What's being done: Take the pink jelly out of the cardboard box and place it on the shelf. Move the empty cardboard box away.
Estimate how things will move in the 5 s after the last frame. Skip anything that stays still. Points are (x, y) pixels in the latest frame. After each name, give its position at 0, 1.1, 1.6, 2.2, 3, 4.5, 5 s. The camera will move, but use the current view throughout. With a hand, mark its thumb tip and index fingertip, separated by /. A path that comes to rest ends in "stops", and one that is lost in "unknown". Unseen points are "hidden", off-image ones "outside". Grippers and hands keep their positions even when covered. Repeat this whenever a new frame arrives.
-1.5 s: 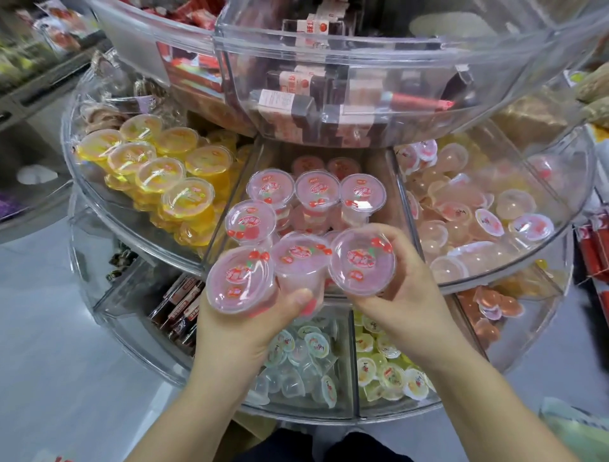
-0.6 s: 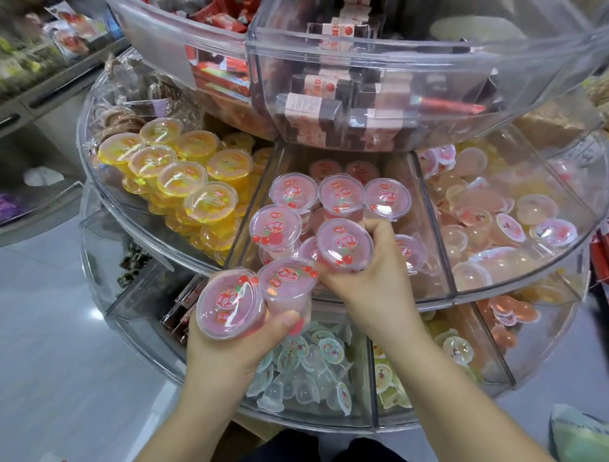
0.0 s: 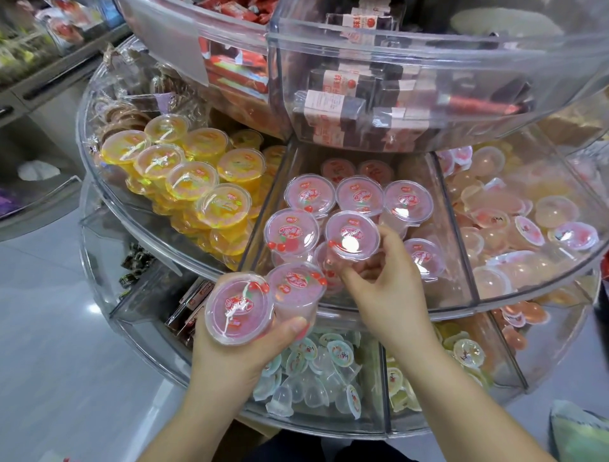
pink jelly cup: (296, 290) (422, 306) (519, 261) (471, 242) (448, 240) (484, 257) hidden
pink jelly cup: (239, 309) (356, 318) (461, 268) (410, 245) (400, 242) (426, 253) hidden
left hand: (304, 331)/(271, 286) (422, 349)/(383, 300) (500, 301)/(466, 221) (421, 277)/(426, 213) (371, 265)/(398, 217) (295, 331)/(296, 314) outside
right hand: (327, 258)/(349, 232) (406, 339)/(392, 284) (472, 275)/(491, 222) (424, 267)/(450, 219) (427, 267)/(442, 209) (395, 346)/(379, 322) outside

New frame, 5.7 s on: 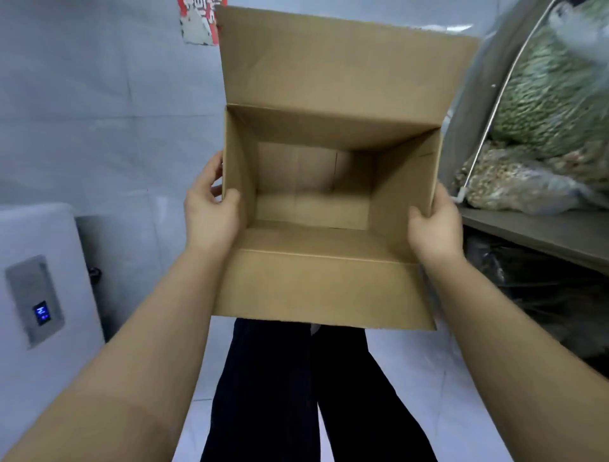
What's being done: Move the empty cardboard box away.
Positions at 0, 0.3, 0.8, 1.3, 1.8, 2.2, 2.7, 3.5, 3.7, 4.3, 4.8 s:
right hand: (414, 206)/(417, 177) outside unknown

